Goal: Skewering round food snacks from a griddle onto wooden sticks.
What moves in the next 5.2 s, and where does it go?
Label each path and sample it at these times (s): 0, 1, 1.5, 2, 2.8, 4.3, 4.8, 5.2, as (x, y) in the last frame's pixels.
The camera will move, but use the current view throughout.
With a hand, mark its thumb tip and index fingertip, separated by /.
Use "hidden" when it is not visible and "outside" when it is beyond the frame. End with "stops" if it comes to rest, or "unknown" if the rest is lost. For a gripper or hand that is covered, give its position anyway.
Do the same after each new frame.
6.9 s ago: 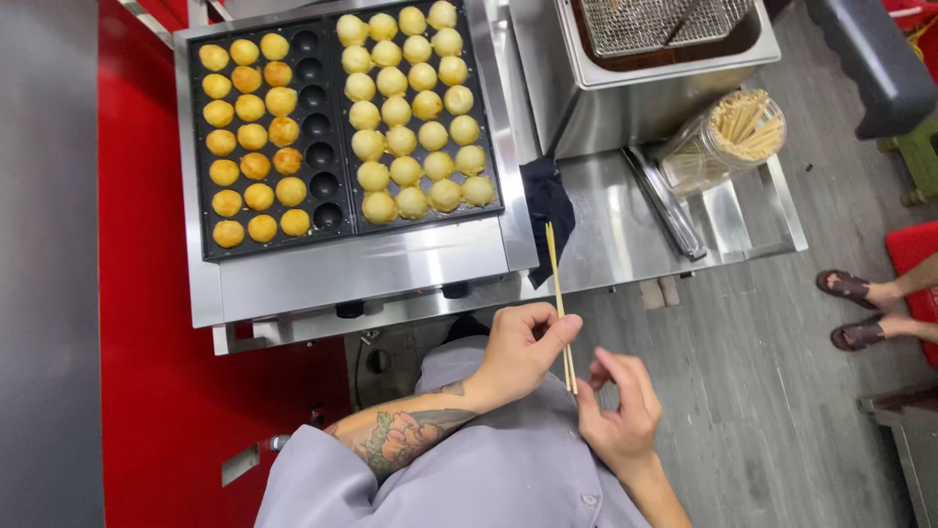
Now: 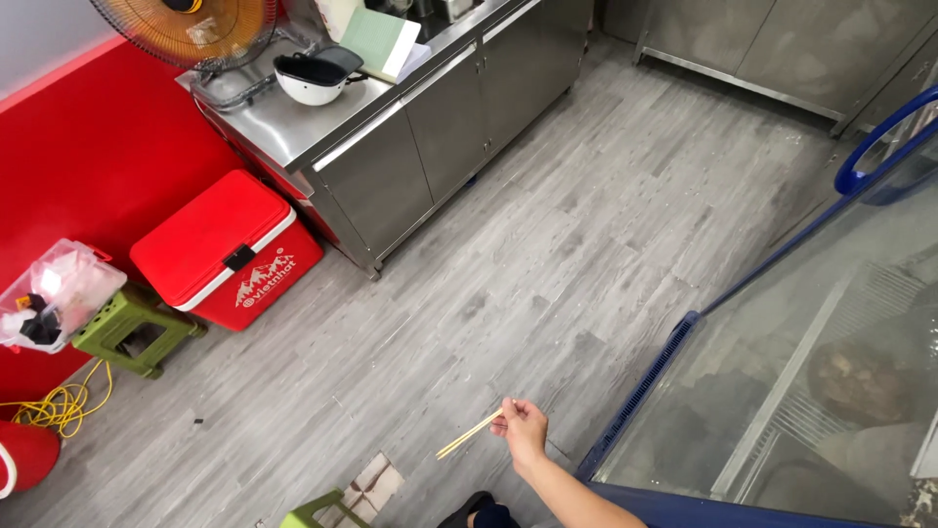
wooden skewer: (471, 431) (468, 432) (468, 430) (475, 418) outside hidden hidden hidden
wooden skewer: (473, 434) (471, 435) (471, 433) (479, 420) outside outside hidden hidden
right hand: (507, 398)/(503, 405) (507, 400)/(501, 402) (506, 397)/(500, 401) (513, 395)/(511, 398) outside outside unknown

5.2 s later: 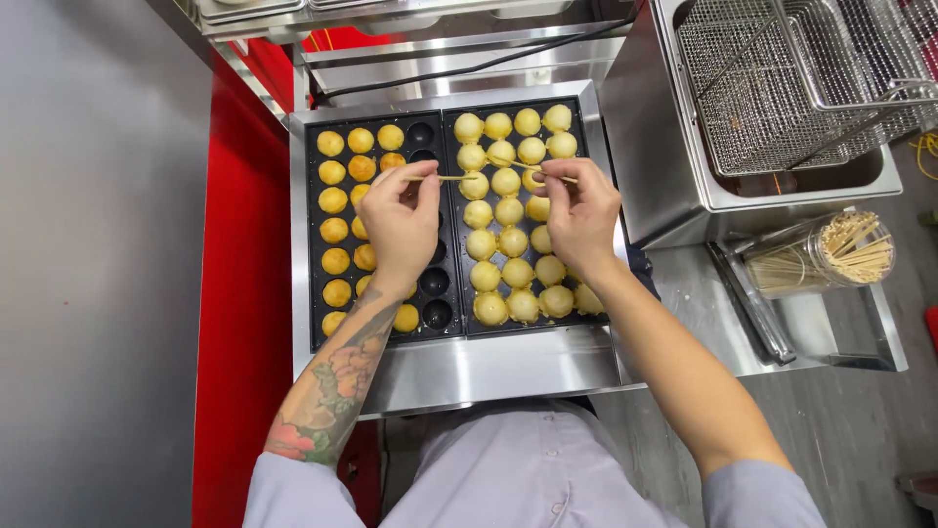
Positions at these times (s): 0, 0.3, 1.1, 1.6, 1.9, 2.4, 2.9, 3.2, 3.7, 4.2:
wooden skewer: (440, 177) (462, 140) (459, 134) (462, 129) (469, 127) (471, 128) (471, 125) (489, 133) (488, 130) (487, 150)
wooden skewer: (533, 169) (541, 173) (563, 151) (553, 155) (548, 156) (543, 153) (582, 135) (582, 153) (566, 156) (587, 169)
left hand: (433, 175)/(434, 165) (458, 133)/(461, 124) (459, 126)/(462, 117) (459, 118)/(460, 112) (465, 121)/(468, 113) (471, 124)/(474, 116) (476, 120)/(478, 113) (486, 126)/(488, 119) (489, 125)/(490, 118) (481, 136)/(483, 131)
right hand: (553, 174)/(547, 169) (544, 173)/(539, 169) (580, 150)/(577, 147) (571, 154)/(567, 150) (562, 156)/(557, 152) (563, 148)/(559, 145) (592, 138)/(586, 136) (596, 155)/(589, 152) (588, 153)/(581, 150) (606, 172)/(600, 168)

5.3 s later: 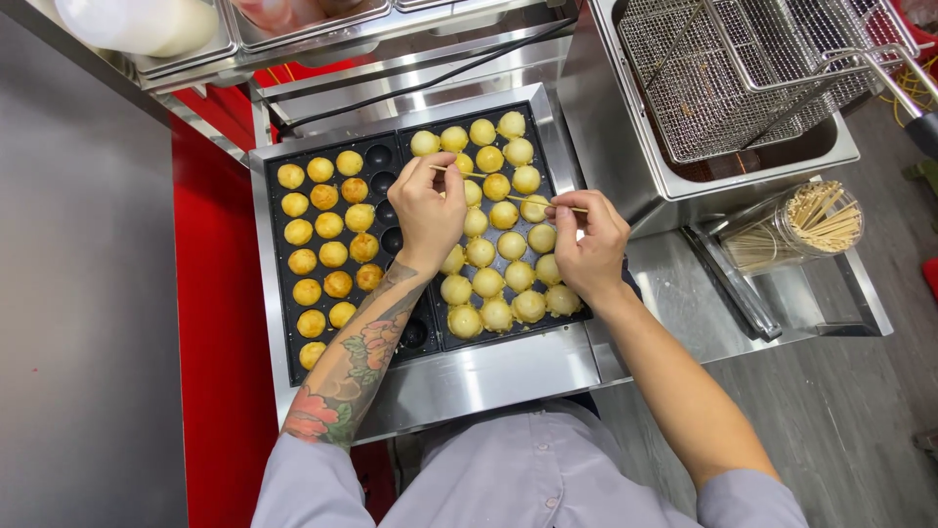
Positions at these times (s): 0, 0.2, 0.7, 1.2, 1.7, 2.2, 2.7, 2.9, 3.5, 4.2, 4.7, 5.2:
wooden skewer: (456, 172) (456, 175) (453, 178) (431, 185) (423, 188) (434, 196) (432, 188) (425, 189) (402, 203) (403, 200) (397, 203) (398, 211)
wooden skewer: (545, 204) (539, 195) (539, 190) (523, 204) (520, 210) (510, 212) (523, 205) (524, 204) (485, 216) (480, 215) (475, 209) (518, 212)
left hand: (453, 164)/(454, 159) (460, 170)/(460, 165) (453, 173)/(453, 168) (427, 175)/(426, 170) (414, 177)/(416, 172) (429, 186)/(430, 181) (425, 180)/(426, 177) (417, 180)/(419, 176) (395, 191)/(395, 186) (397, 195)/(397, 188) (397, 199)/(398, 194) (397, 205)/(398, 198)
right hand: (564, 203)/(560, 200) (556, 195)/(551, 192) (553, 191)/(548, 188) (534, 211)/(530, 206) (537, 210)/(531, 206) (523, 212)/(516, 207) (540, 204)/(534, 202) (542, 205)/(536, 203) (508, 229)/(499, 224) (495, 215)/(487, 212) (494, 212)/(487, 209) (535, 217)/(527, 213)

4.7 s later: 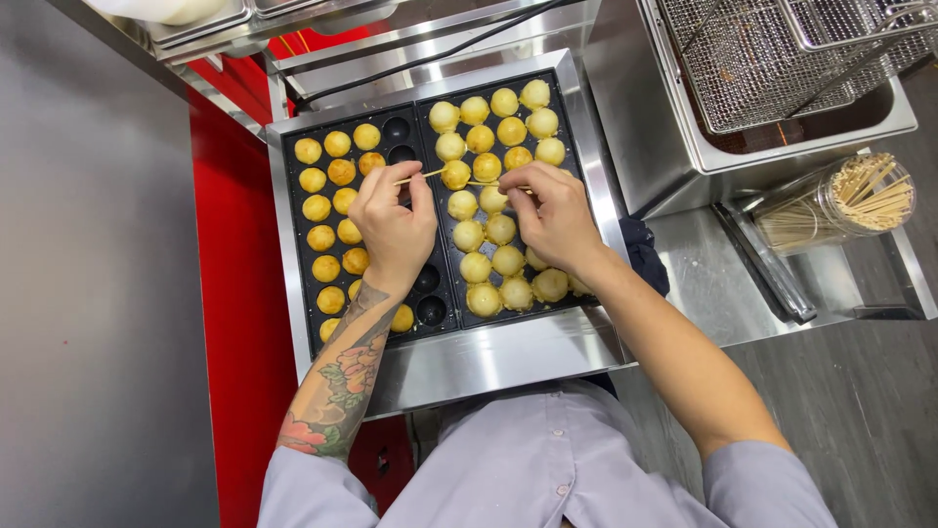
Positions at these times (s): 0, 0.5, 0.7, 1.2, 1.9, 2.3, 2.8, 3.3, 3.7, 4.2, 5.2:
wooden skewer: (416, 176) (416, 184) (438, 197) (448, 191) (449, 194) (450, 212) (469, 206) (480, 186) (493, 197) (498, 178) (513, 181)
wooden skewer: (495, 183) (541, 186) (553, 204) (546, 219) (547, 210) (529, 206) (579, 205) (575, 210) (594, 216) (613, 204) (609, 200)
round takoyaki ball: (529, 189) (529, 189) (529, 189) (529, 189) (529, 189) (529, 189) (529, 189) (532, 182) (548, 185) stops
left hand: (416, 172)/(417, 166) (416, 177)/(417, 171) (437, 189)/(438, 184) (440, 186)/(442, 180) (446, 189)/(448, 183) (461, 204)/(463, 197) (475, 199)/(476, 193) (478, 183)/(479, 177) (497, 193)/(498, 186) (501, 171)/(503, 165) (519, 175)/(522, 167)
right hand: (516, 186)/(508, 183) (558, 192)/(550, 187) (574, 211)/(566, 206) (565, 222)/(558, 216) (563, 214)/(557, 208) (547, 215)/(542, 211) (592, 221)/(587, 214) (602, 214)/(592, 209) (618, 223)/(611, 216) (630, 230)/(628, 219) (631, 204)/(623, 198)

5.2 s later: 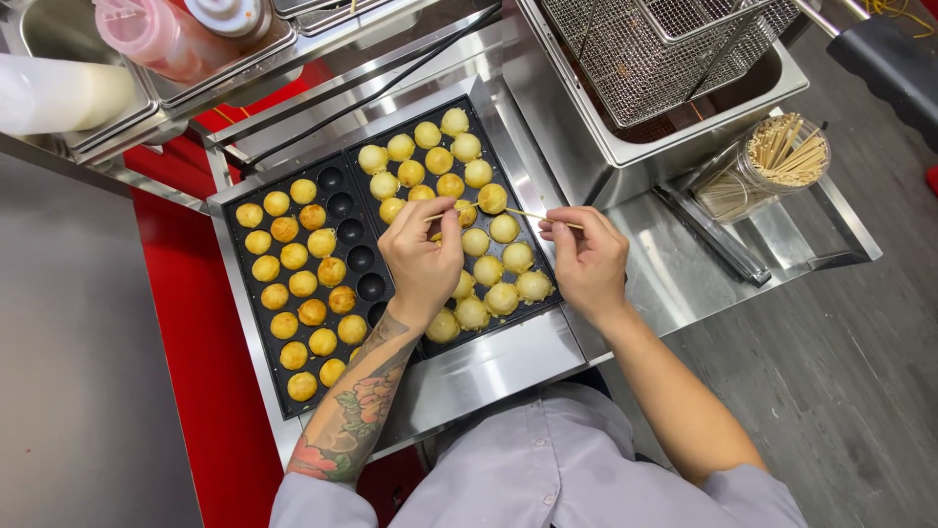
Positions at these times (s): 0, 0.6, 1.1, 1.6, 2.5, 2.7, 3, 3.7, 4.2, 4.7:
wooden skewer: (446, 213) (442, 223) (444, 201) (435, 180) (428, 158) (437, 150) (439, 147) (434, 132) (431, 126) (392, 137)
wooden skewer: (541, 217) (528, 213) (548, 211) (528, 191) (518, 158) (518, 160) (534, 160) (503, 132) (521, 139) (498, 137)
left hand: (450, 206)/(452, 199) (455, 211)/(455, 204) (437, 197)/(438, 191) (434, 174)/(436, 169) (432, 150)/(433, 146) (434, 141)/(436, 136) (433, 140)/(433, 134) (423, 124)/(424, 119) (426, 120)/(426, 114) (383, 129)/(383, 123)
right hand: (561, 218)/(553, 213) (545, 219)/(541, 215) (564, 210)/(555, 207) (548, 193)/(539, 187) (539, 172)/(531, 164) (539, 169)/(530, 163) (554, 158)/(546, 156) (525, 143)/(517, 136) (539, 137)/(531, 135) (511, 136)/(503, 132)

